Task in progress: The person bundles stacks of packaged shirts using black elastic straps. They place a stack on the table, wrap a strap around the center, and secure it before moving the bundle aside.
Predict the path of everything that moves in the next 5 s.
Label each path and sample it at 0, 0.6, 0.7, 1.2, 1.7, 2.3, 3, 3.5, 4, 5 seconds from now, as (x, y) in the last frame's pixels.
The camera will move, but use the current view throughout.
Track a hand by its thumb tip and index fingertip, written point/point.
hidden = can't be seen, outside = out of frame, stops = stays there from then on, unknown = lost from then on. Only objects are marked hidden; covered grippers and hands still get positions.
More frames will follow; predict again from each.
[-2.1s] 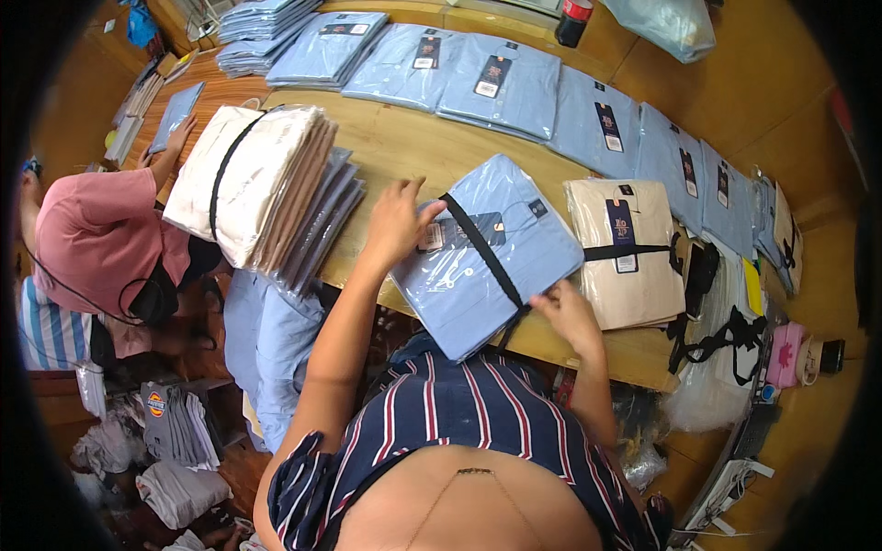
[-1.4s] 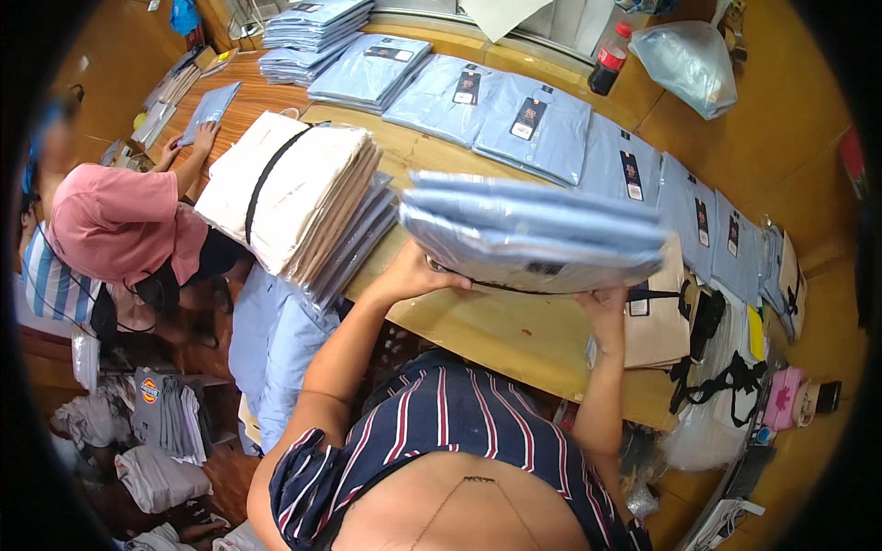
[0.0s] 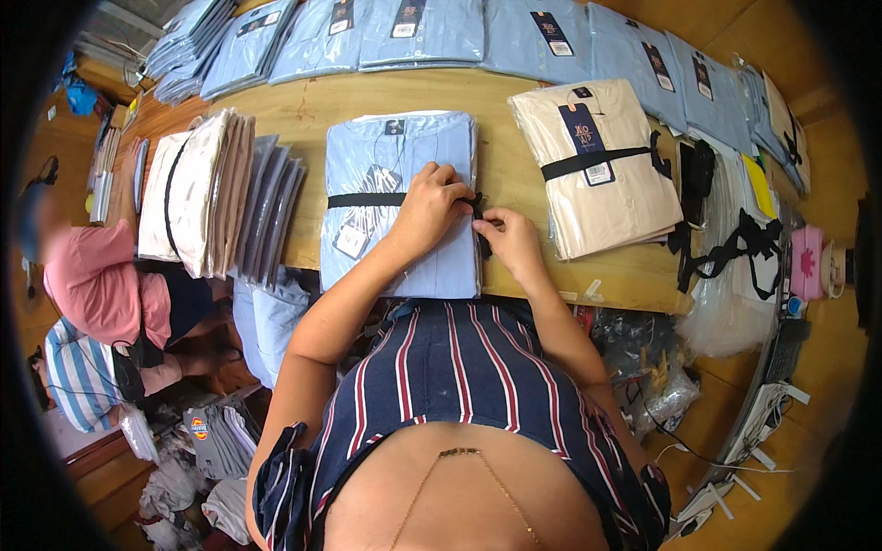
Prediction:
stack of packaged blue shirts: (402, 204) (404, 209) (404, 209) (405, 209) (404, 207) (404, 209) (396, 211) (385, 213) (394, 209) (329, 216)
black elastic strap: (386, 200) (384, 202) (384, 200) (389, 201) (388, 198) (388, 196) (320, 201) (309, 174) stops
packaged blue shirt: (402, 204) (404, 209) (404, 209) (405, 209) (404, 207) (404, 209) (396, 211) (490, 220) (653, 250) (505, 214)
left hand: (466, 209)/(468, 195) (469, 217)/(471, 207) (469, 216)/(471, 206) (474, 217)/(474, 209) (462, 216)/(463, 204) (464, 210)/(465, 198) (306, 197)/(296, 187) (360, 222)/(341, 199) (365, 226)/(339, 206) (406, 328)/(416, 279)
right hand: (476, 222)/(485, 221) (510, 224)/(521, 229) (484, 229)/(501, 233) (542, 238)/(546, 255) (525, 210)/(521, 198) (492, 214)/(493, 194) (504, 201)/(509, 187) (592, 234)/(620, 179) (743, 296)/(774, 270) (548, 211)/(529, 181)

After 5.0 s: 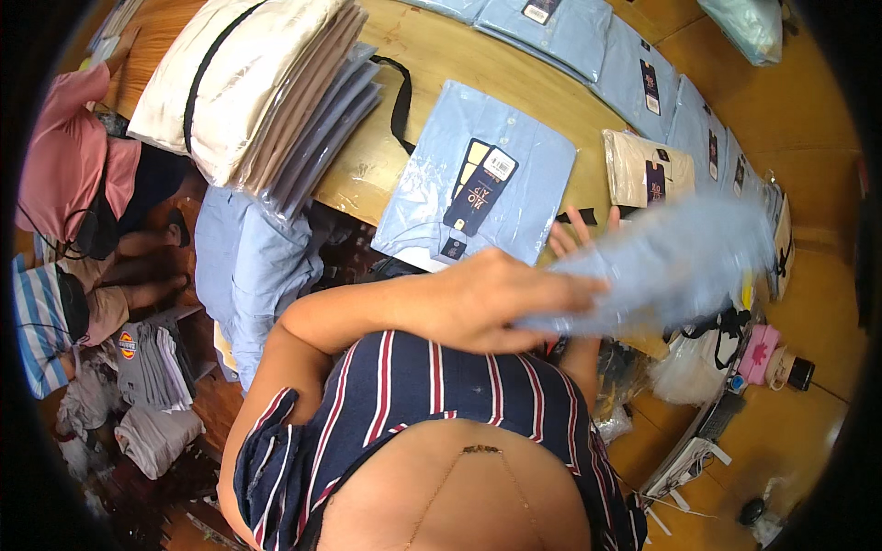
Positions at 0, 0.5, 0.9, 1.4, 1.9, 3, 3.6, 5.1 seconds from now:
stack of packaged blue shirts: (475, 182) (476, 190) (480, 191) (471, 160) (471, 160) (471, 160) (502, 180) (525, 198)
packaged blue shirt: (655, 269) (650, 385) (658, 390) (501, 194) (534, 208) (504, 154) hidden hidden
packaged blue shirt: hidden hidden hidden hidden outside outside (519, 206) hidden
packaged blue shirt: hidden hidden hidden hidden outside hidden outside (514, 186)
left hand: (542, 344)/(574, 300) (412, 194)/(396, 168) (421, 195)/(401, 170) outside outside unknown
right hand: (628, 256)/(613, 218) (669, 335)/(685, 322) (682, 342)/(704, 325) (558, 221)/(563, 198) (585, 243)/(611, 224) outside (585, 232)/(607, 208) (586, 205)/(619, 173)

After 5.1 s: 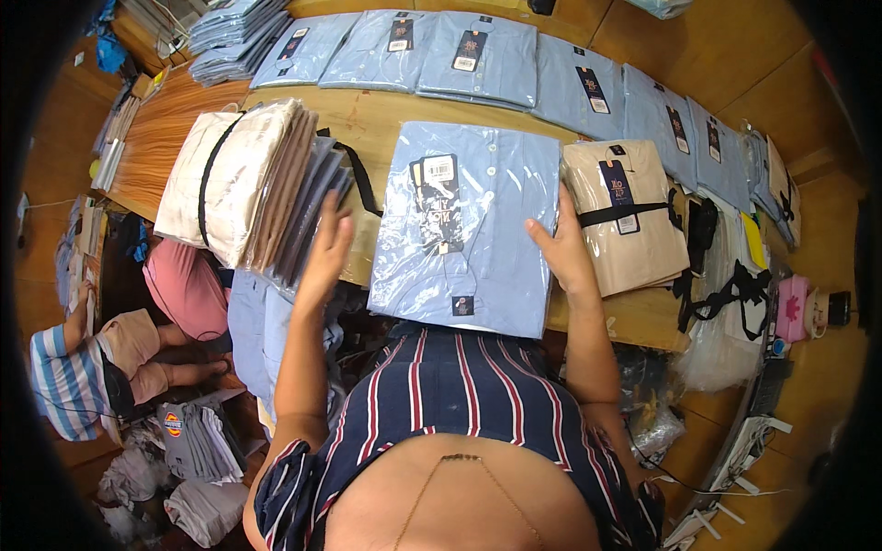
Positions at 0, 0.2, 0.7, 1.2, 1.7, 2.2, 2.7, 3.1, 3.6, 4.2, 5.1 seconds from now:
stack of packaged blue shirts: (466, 231) (466, 232) (460, 241) (465, 234) (468, 212) (474, 206) (459, 227) (468, 234) stops
black elastic strap: (361, 179) (361, 179) (361, 179) (361, 179) (361, 179) (361, 179) (375, 206) (353, 165) (361, 202) (441, 224) (426, 216)
left hand: (352, 226)/(349, 206) (393, 220)/(391, 210) (467, 109)/(454, 118) (476, 132)/(465, 133) (460, 146)/(446, 168) (457, 151)/(449, 161) (387, 121)/(376, 129) (365, 181)/(357, 167) (349, 171)/(371, 160) (555, 258)/(563, 248) (547, 236)/(543, 234)
right hand: (531, 221)/(558, 182) (526, 247)/(545, 216) (489, 102)/(502, 120) (484, 139)/(489, 143) (482, 152)/(493, 176) (480, 156)/(492, 174) (480, 144)/(489, 163) (546, 130)/(544, 130) (554, 241)/(550, 237) (551, 258)/(555, 244) (582, 283)/(576, 279)

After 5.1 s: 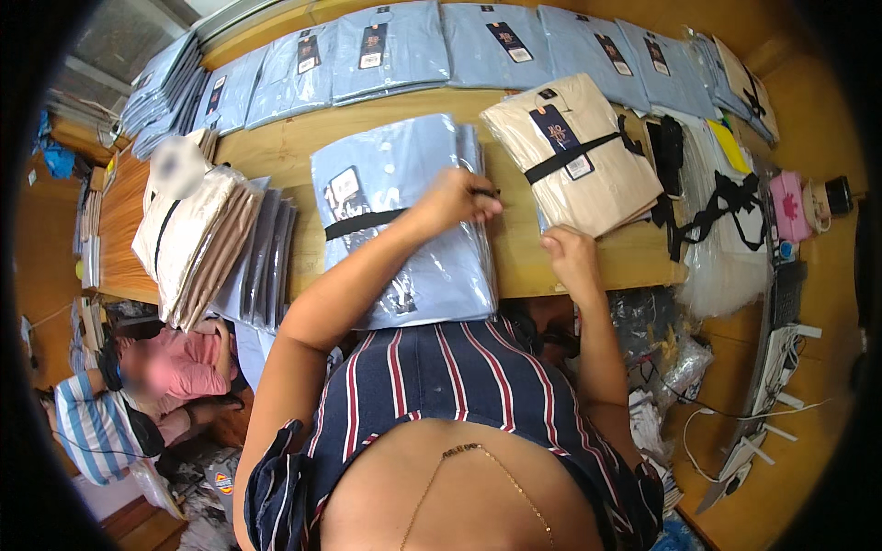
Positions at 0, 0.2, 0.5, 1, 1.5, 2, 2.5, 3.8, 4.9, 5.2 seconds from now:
stack of packaged blue shirts: (402, 223) (402, 223) (402, 223) (402, 223) (402, 223) (402, 223) (426, 233) (365, 214) (329, 211) (328, 213)
black elastic strap: (369, 220) (468, 167) (360, 219) (387, 223) (358, 238) (353, 235) (415, 218) (326, 196) (342, 213) (346, 201)
left hand: (495, 204)/(492, 202) (479, 182)/(475, 184) (492, 212)/(486, 212) (488, 250)/(494, 247) (473, 250)/(473, 246) (467, 233)/(477, 227) (354, 217)/(334, 221) (285, 199)/(280, 204) (270, 191)/(272, 196) (322, 181)/(312, 182)
right hand: (549, 240)/(542, 239) (547, 240)/(540, 226) (512, 215)/(503, 207) (505, 131)/(496, 118) (475, 179)/(453, 159) (503, 215)/(496, 212) (483, 214)/(481, 214) (321, 208)/(352, 202) (365, 154)/(378, 199) (296, 138)/(302, 165)

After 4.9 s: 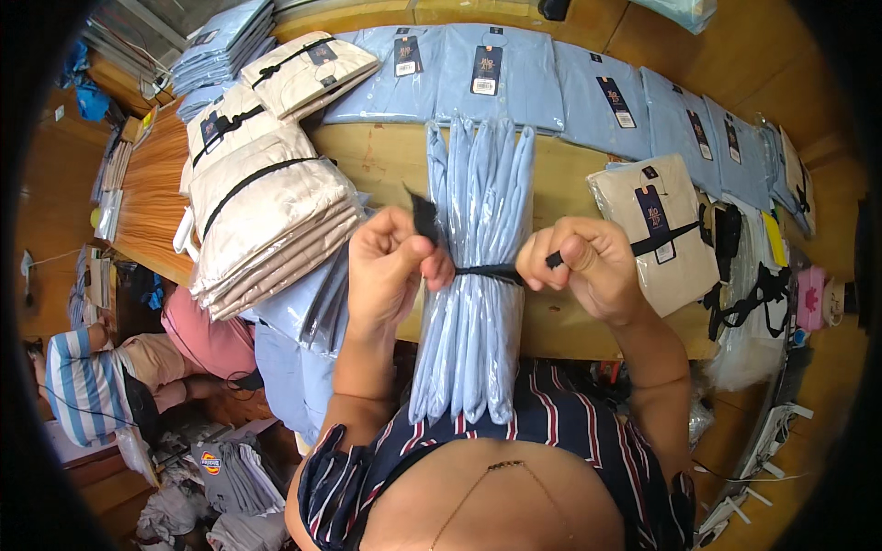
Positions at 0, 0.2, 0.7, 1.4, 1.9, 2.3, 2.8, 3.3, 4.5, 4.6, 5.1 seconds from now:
stack of packaged blue shirts: (471, 271) (475, 280) (486, 280) (498, 287) (532, 277) (555, 270) (611, 243) (521, 237) outside outside (430, 533)
black elastic strap: (480, 273) (496, 269) (501, 261) (509, 283) (535, 261) (557, 255) (541, 272) (516, 298) outside outside (436, 529)
left hand: (419, 242)/(412, 242) (479, 242)/(464, 239) (480, 245)/(483, 236) (488, 276)/(496, 266) (502, 290)/(504, 288) (496, 229)/(493, 227) (516, 341)/(472, 191) (476, 308)/(453, 242) outside outside (443, 515)/(444, 507)
right hand: (562, 245)/(551, 286) (510, 215)/(497, 240) (542, 276)/(547, 273) (520, 241)/(498, 228) (565, 236)/(564, 231) (628, 245)/(602, 242) (687, 279)/(683, 221) (570, 277)/(553, 229) (345, 378)/(326, 366) (356, 370)/(334, 362) (462, 316)/(441, 310)

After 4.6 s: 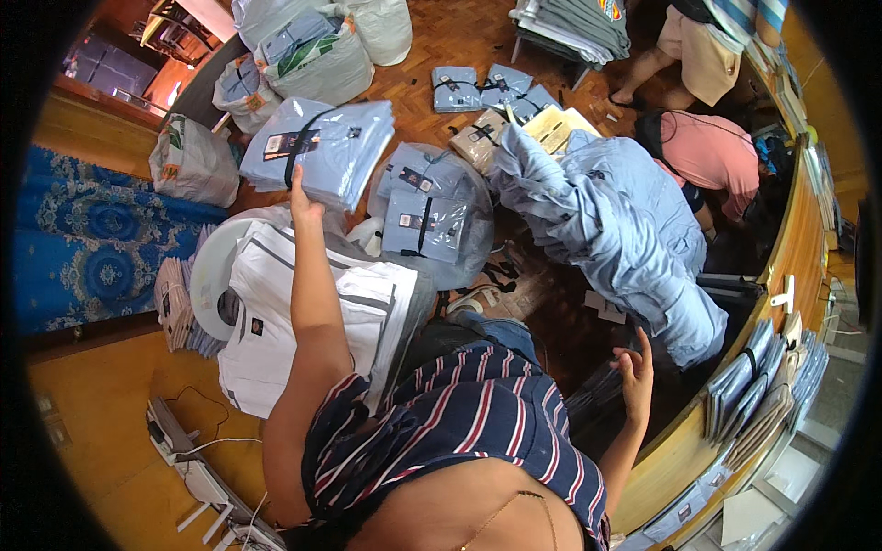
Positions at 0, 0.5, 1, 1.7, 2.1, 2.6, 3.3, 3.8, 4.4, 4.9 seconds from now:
stack of packaged blue shirts: (317, 152) (335, 177) (335, 177) hidden hidden hidden hidden hidden hidden hidden
black elastic strap: (300, 142) (333, 179) hidden hidden hidden hidden hidden hidden hidden hidden
thick strapped bundle of cream shirts: (768, 399) (768, 399) (768, 399) (768, 399) (750, 417) (677, 525) outside outside outside outside
strapped bundle of tagged cream shirts: (757, 434) (757, 434) (757, 434) (757, 434) (757, 434) (755, 401) (770, 442) (714, 491) outside outside
left hand: (297, 167)/(303, 164) (349, 200)/(357, 204) (392, 173)/(390, 159) (775, 323)/(779, 306) (774, 393)/(785, 368) (784, 389)/(784, 368) (802, 422)/(801, 421) (720, 479)/(731, 464) outside outside
right hand: (624, 355)/(640, 330) (562, 400)/(575, 382) (541, 391)/(556, 377) (650, 505)/(652, 489) (734, 444)/(730, 420) (624, 531)/(633, 518) outside outside outside outside

